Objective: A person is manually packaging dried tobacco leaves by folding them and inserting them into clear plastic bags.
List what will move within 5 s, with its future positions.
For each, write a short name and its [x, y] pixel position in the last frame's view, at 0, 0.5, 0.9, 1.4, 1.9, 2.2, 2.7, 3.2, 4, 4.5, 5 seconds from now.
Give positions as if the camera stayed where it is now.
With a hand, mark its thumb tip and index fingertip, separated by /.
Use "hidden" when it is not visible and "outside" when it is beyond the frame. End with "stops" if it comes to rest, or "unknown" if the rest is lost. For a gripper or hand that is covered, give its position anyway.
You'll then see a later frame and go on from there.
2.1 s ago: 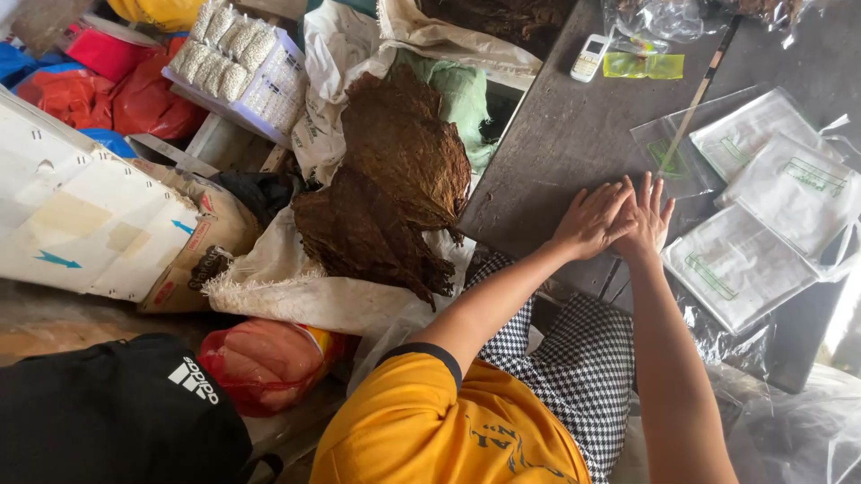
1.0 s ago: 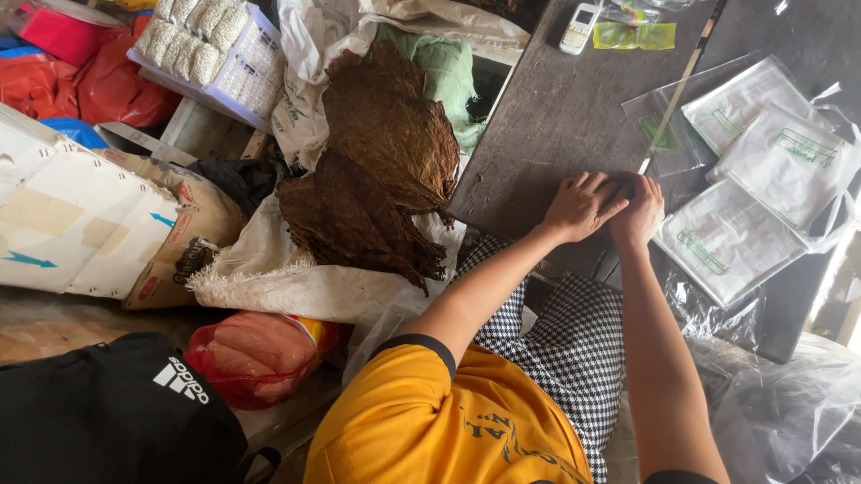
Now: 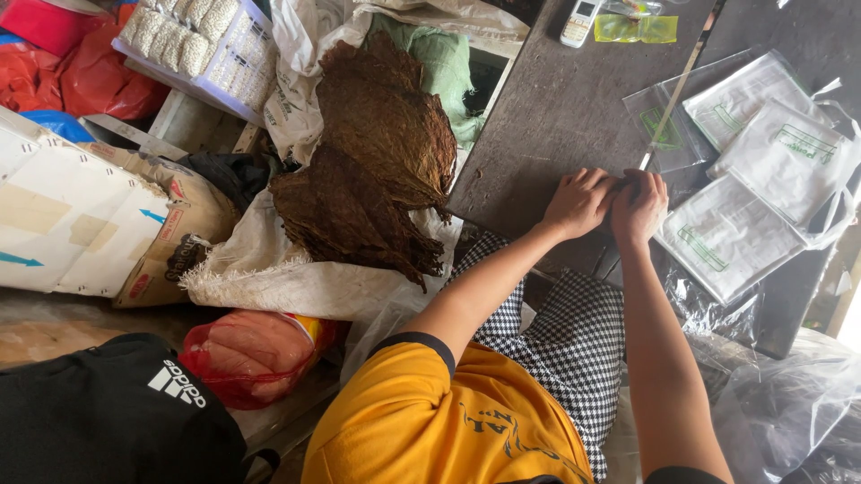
folded tobacco leaf bundle: [618, 190] [617, 190] [619, 186] [612, 188] [612, 185] [613, 214] [582, 281] [560, 276] [574, 199] [580, 209] [592, 173]
left hand: [615, 197]/[617, 185] [616, 197]/[616, 186] [613, 196]/[611, 185] [606, 191]/[600, 185] [609, 189]/[601, 182] [603, 201]/[594, 192] [563, 270]/[556, 267] [541, 262]/[542, 260] [579, 215]/[601, 189] [592, 253]/[610, 221] [617, 197]/[625, 162]
right hand: [631, 187]/[626, 176] [629, 188]/[625, 176] [627, 189]/[624, 176] [625, 189]/[620, 177] [623, 181]/[617, 169] [628, 228]/[648, 218] [590, 265]/[585, 268] [585, 263]/[589, 260] [584, 205]/[587, 185] [808, 339]/[827, 314] [653, 341]/[724, 314]

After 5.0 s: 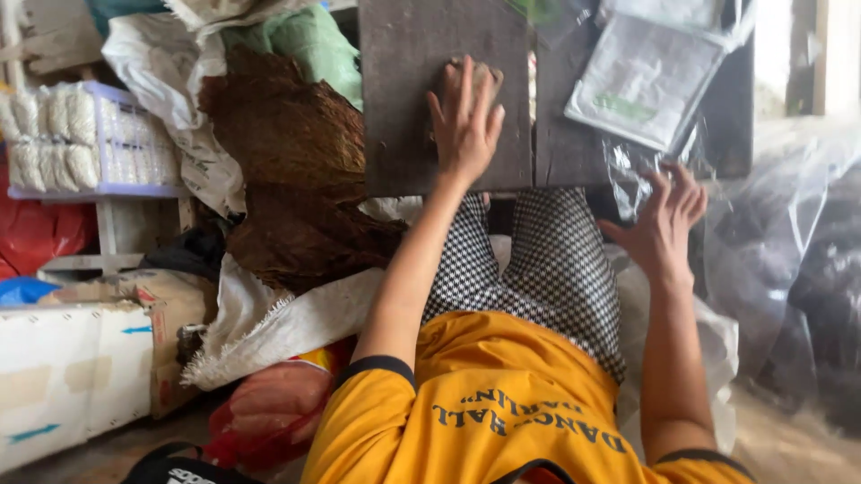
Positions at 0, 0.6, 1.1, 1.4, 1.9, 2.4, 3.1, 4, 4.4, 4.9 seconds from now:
folded tobacco leaf bundle: [465, 98] [458, 110] [458, 110] [458, 110] [464, 119] [436, 166] [423, 187] [472, 260] [512, 220] [498, 153]
clear plastic bag: [651, 164] [612, 172] [562, 168] [550, 160] [544, 151] [536, 150] [537, 155] [479, 187] [505, 173] [551, 68]
left hand: [503, 107]/[489, 70] [607, 223]/[594, 158] [542, 212]/[541, 206] [500, 212]/[500, 207] [441, 137]/[414, 129] [432, 187]/[413, 191] [407, 194]/[415, 196] [445, 261]/[458, 232] [467, 224]/[487, 191] [462, 182]/[460, 132]
right hand: [602, 226]/[646, 171] [612, 179]/[601, 183] [580, 157]/[592, 123] [581, 170]/[593, 158] [520, 177]/[525, 170] [447, 152]/[439, 113] [502, 181]/[503, 178] [481, 226]/[481, 205] [530, 161]/[517, 148] [563, 58]/[569, 46]

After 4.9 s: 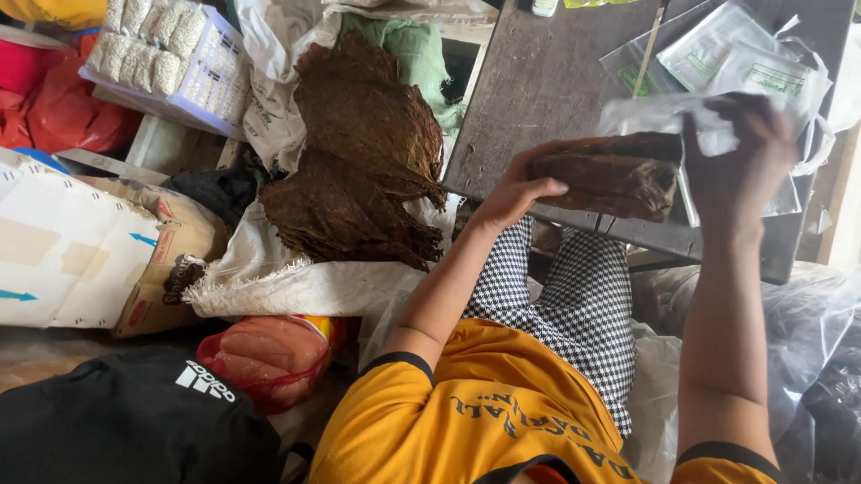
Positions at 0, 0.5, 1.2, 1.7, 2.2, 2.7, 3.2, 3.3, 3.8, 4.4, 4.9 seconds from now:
folded tobacco leaf bundle: [605, 176] [501, 177] [544, 193] [549, 211] [543, 208] [597, 218] [576, 182] [587, 157] hidden hidden hidden
clear plastic bag: [679, 121] [624, 157] [612, 154] [601, 180] [549, 201] [599, 212] [575, 183] [584, 159] hidden hidden hidden
stack of clear plastic bags: [767, 191] [767, 191] [767, 191] [767, 191] [767, 191] [767, 191] [767, 191] [767, 191] [767, 191] [767, 191] [746, 175]
left hand: [563, 190]/[581, 147] [477, 202]/[484, 175] [525, 222]/[548, 210] [538, 229]/[532, 209] [519, 194]/[538, 218] [558, 235]/[565, 229] [559, 221]/[554, 205] [574, 194]/[566, 175] [723, 33]/[702, 24] [609, 194]/[626, 189] [693, 233]/[711, 208]
right hand: [692, 116]/[706, 106] [634, 181]/[616, 144] [596, 199]/[574, 147] [565, 231]/[534, 199] [504, 293]/[496, 294] [592, 213]/[602, 208] [624, 160]/[607, 171] [649, 157]/[642, 152] [621, 164]/[623, 155] [706, 197]/[715, 185] [764, 219]/[774, 209]

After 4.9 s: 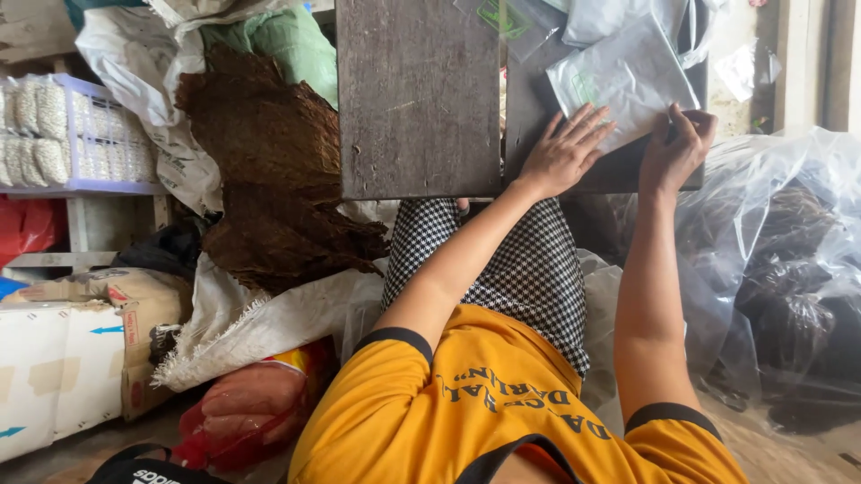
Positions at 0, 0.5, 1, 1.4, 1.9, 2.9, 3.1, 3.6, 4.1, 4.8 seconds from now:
stack of clear plastic bags: [623, 83] [605, 89] [603, 86] [598, 92] [598, 97] [613, 108] [612, 110] [570, 148] [546, 171] [538, 176]
left hand: [603, 151]/[613, 119] [560, 142]/[552, 144] [553, 141]/[556, 120] [546, 125]/[544, 118] [567, 127]/[549, 113] [585, 153]/[586, 145] [586, 156]/[586, 145] [566, 176]/[568, 138] [527, 180]/[539, 158] [496, 200]/[485, 176]
right hand: [663, 118]/[671, 104] [643, 126]/[655, 120] [603, 115]/[612, 114] [555, 128]/[558, 130] [562, 154]/[556, 158] [602, 145]/[600, 142] [600, 146]/[600, 144] [525, 194]/[532, 190] [590, 154]/[607, 166] [579, 158]/[577, 142]

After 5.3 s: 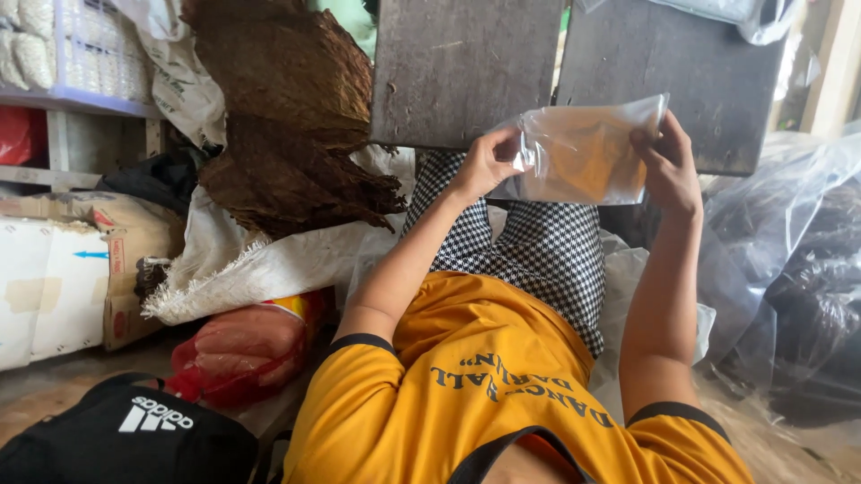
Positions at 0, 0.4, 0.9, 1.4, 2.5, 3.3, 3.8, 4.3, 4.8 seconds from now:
stack of clear plastic bags: [584, 153] [573, 163] [562, 177] [571, 190] [541, 140] [522, 142] [457, 156] [597, 141] [680, 95]
clear plastic bag: hidden hidden hidden hidden hidden [634, 98] [667, 105] [678, 93] [737, 93]
left hand: [541, 168]/[534, 136] [531, 156]/[529, 133] [536, 159]/[529, 133] [534, 179]/[531, 160] [519, 140]/[519, 125] [492, 159]/[500, 137] [435, 175]/[430, 146] [555, 165]/[550, 171] [652, 131]/[652, 118]
right hand: [628, 134]/[635, 107] [603, 164]/[599, 137] [610, 178]/[607, 165] [619, 188]/[607, 167] [615, 133]/[616, 123] [690, 79]/[697, 78] [768, 100]/[775, 101] [759, 121]/[763, 121] [784, 113]/[790, 116]

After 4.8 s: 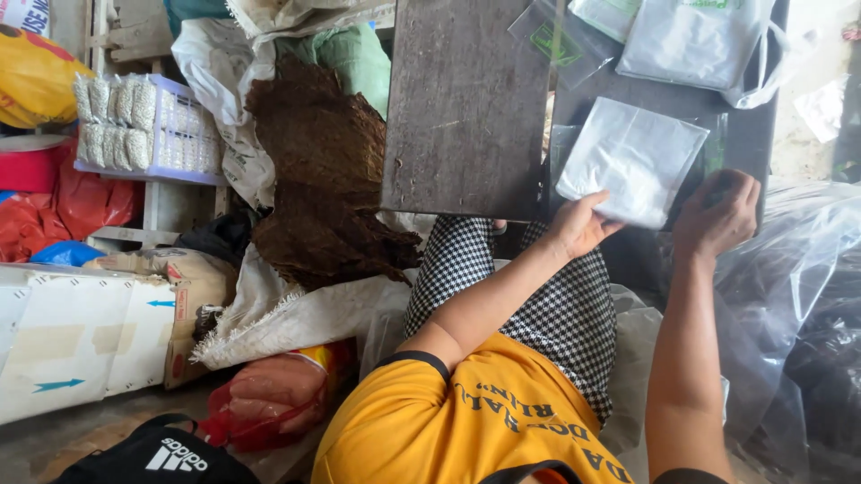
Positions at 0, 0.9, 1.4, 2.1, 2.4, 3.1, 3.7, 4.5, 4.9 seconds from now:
stack of clear plastic bags: [632, 161] [644, 163] [666, 181] [691, 179] [690, 160] [628, 151] stops
clear plastic bag: [706, 155] [573, 149] [573, 149] [573, 149] [573, 149] [574, 131] [565, 121] [541, 114] [536, 120]
left hand: [605, 196]/[610, 183] [688, 221]/[707, 228] [611, 206]/[621, 193] [679, 194]/[679, 184] [666, 171]/[668, 165] [602, 134]/[601, 132] [541, 117]/[546, 111] [507, 108]/[517, 108] [466, 146]/[466, 147]
right hand: [717, 177]/[721, 180] [704, 178]/[750, 147] [734, 186]/[733, 168] [764, 173]/[772, 161] [777, 158]/[790, 148] [634, 138]/[641, 154] [680, 147]/[696, 163] [555, 147]/[566, 112] [566, 146]/[570, 108]

